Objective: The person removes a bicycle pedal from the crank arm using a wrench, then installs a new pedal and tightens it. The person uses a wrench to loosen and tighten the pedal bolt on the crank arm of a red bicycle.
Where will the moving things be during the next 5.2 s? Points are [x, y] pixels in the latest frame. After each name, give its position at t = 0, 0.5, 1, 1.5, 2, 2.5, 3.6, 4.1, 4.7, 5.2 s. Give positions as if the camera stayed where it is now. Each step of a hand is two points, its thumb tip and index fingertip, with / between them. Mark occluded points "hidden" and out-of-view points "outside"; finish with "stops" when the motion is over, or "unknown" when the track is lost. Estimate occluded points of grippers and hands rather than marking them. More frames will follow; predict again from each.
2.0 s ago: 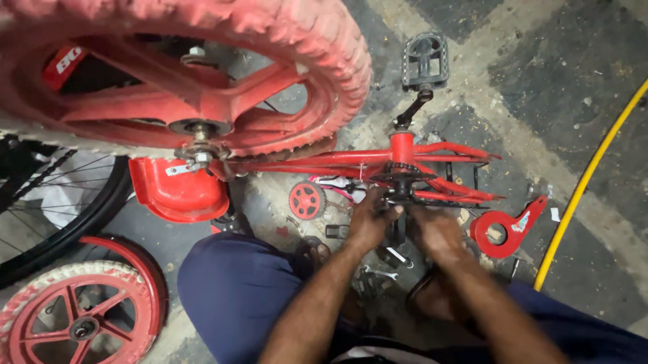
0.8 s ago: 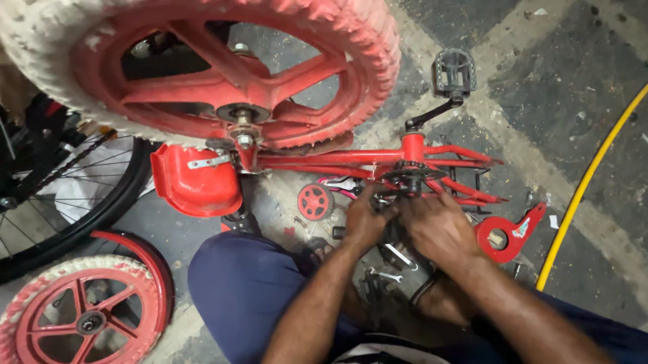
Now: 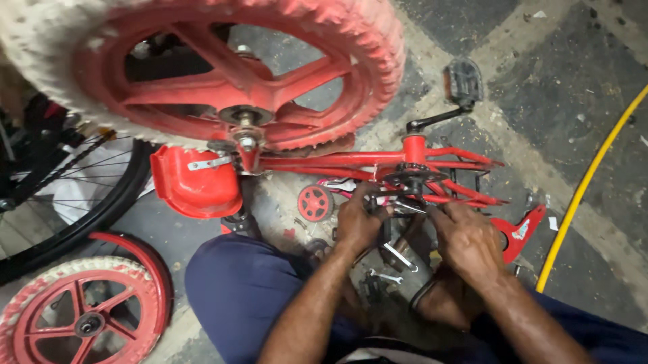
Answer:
silver wrench: [409, 207] [381, 196] [389, 194] [403, 200] [382, 188] [392, 188] hidden hidden [387, 189] [407, 200]
left hand: [391, 211]/[376, 190] [383, 204]/[371, 184] [384, 208]/[370, 187] [384, 203]/[368, 180] [382, 201]/[370, 177] [384, 203]/[368, 181] [373, 197]/[372, 171] [380, 205]/[376, 176] [381, 204]/[372, 177] [385, 201]/[376, 174]
right hand: [443, 229]/[432, 209] [412, 216]/[398, 195] [372, 209]/[366, 197] [440, 222]/[429, 204] [412, 212]/[400, 197] [375, 204]/[373, 193] [384, 209]/[385, 193] [404, 207]/[399, 198] [388, 201]/[378, 187] [446, 220]/[426, 197]

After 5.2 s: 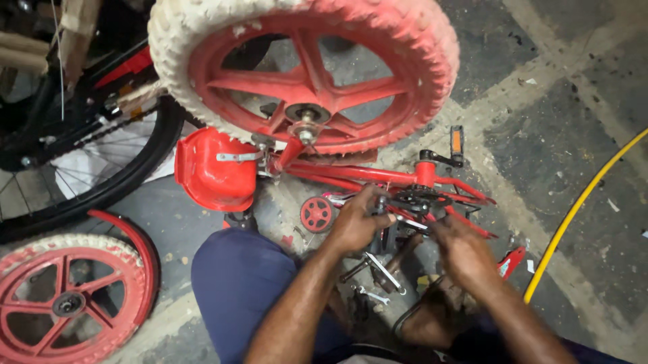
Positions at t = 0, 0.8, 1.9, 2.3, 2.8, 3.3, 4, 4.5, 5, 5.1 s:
silver wrench: [410, 222] hidden [410, 225] [398, 200] [400, 218] [404, 222] [400, 210] [401, 208] [402, 205] [395, 201]
right hand: [445, 245]/[428, 222] [339, 182]/[351, 187] [426, 246]/[429, 226] [426, 206]/[420, 195] [424, 239]/[417, 220] [416, 242]/[417, 229] [430, 227]/[420, 212] [379, 228]/[376, 214] [438, 223]/[428, 204] [422, 214]/[418, 202]

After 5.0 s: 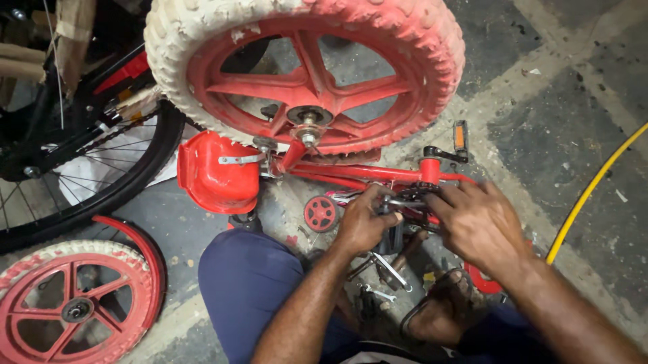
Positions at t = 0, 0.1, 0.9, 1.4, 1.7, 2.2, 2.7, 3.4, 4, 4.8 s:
silver wrench: [408, 203] [401, 199] [395, 211] [395, 200] [401, 207] [404, 205] [407, 203] [413, 215] [418, 223] [402, 207]
right hand: [445, 220]/[434, 201] [428, 212]/[424, 200] [396, 228]/[393, 212] [419, 213]/[416, 203] [432, 226]/[423, 211] [377, 246]/[375, 240] [446, 223]/[432, 199] [382, 197]/[380, 187] [432, 239]/[436, 229] [433, 235]/[426, 208]

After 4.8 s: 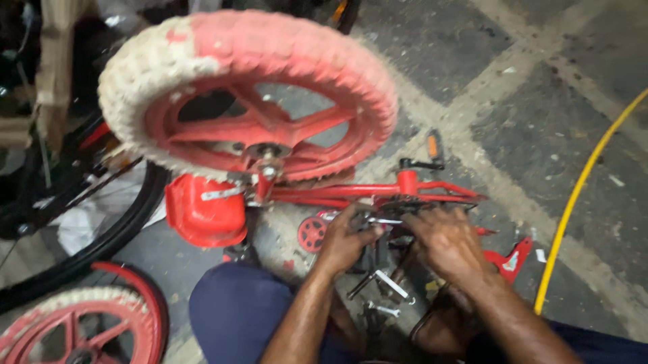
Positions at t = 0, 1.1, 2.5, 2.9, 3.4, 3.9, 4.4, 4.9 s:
silver wrench: [388, 220] hidden [412, 280] [393, 280] [395, 270] [386, 269] [371, 271] [366, 273]
black bicycle pedal: [373, 253] [338, 250] hidden hidden hidden hidden hidden hidden
metal pedal spindle: hidden hidden hidden [376, 271] [362, 248] [358, 255] stops
left hand: [379, 231]/[374, 213] [342, 239]/[340, 227] [350, 301]/[347, 295] [380, 284]/[382, 264] [368, 266]/[369, 256] [353, 233]/[361, 234] [349, 222]/[359, 223] [350, 222]/[362, 226]
right hand: [422, 245]/[410, 219] [426, 291]/[424, 274] [429, 298]/[419, 277] [391, 292]/[383, 289] [370, 286]/[365, 279] [360, 297]/[358, 269] [346, 301]/[344, 268] [348, 301]/[347, 271]

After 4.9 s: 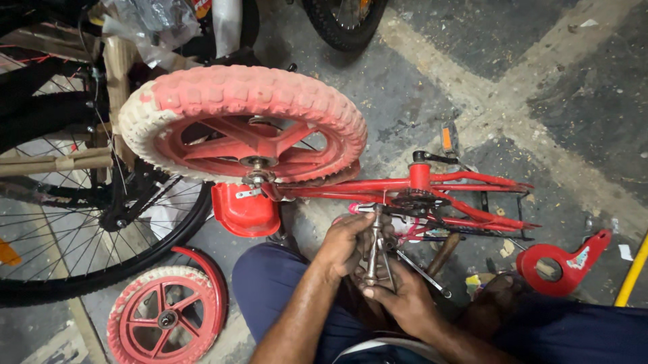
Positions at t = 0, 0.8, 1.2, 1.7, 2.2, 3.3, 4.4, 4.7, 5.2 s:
silver wrench: [387, 265] [390, 263] [390, 267] [392, 269] [391, 269] [392, 272] [402, 278] [408, 276] [406, 270]
right hand: [367, 290]/[369, 261] [370, 288]/[368, 264] [368, 289]/[369, 278] [374, 292]/[372, 270] [371, 291]/[371, 277] [375, 291]/[373, 276] [373, 296]/[380, 280] [375, 294]/[384, 279] [378, 291]/[394, 289]

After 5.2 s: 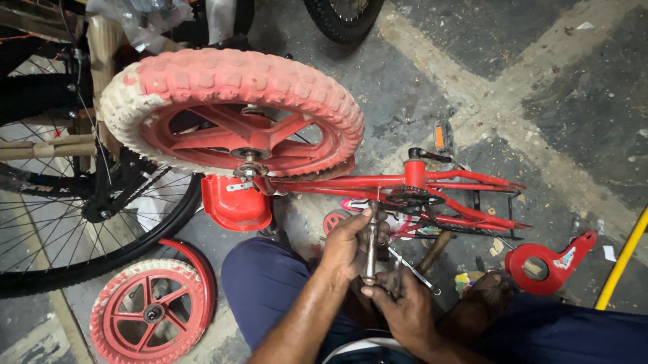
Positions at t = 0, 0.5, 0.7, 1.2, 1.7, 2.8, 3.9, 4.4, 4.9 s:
silver wrench: [397, 267] [395, 269] [400, 268] [401, 266] [400, 268] hidden hidden hidden [395, 214]
metal pedal spindle: [372, 247] [370, 248] [371, 248] [375, 248] [375, 248] [385, 209] [379, 220] [383, 216] [384, 214]
left hand: [368, 210]/[382, 213] [379, 213]/[380, 217] [375, 212]/[382, 218] [372, 212]/[384, 213] [375, 209]/[388, 214] [398, 222]/[388, 191] [392, 228]/[386, 204] [399, 224]/[389, 195] [398, 224]/[391, 195]
right hand: [368, 288]/[384, 286] [373, 285]/[386, 284] [375, 285]/[386, 282] [374, 287]/[384, 278] [375, 288]/[382, 281] [406, 214]/[417, 207] [359, 236]/[351, 226] [388, 255]/[378, 236] [404, 234]/[415, 237]

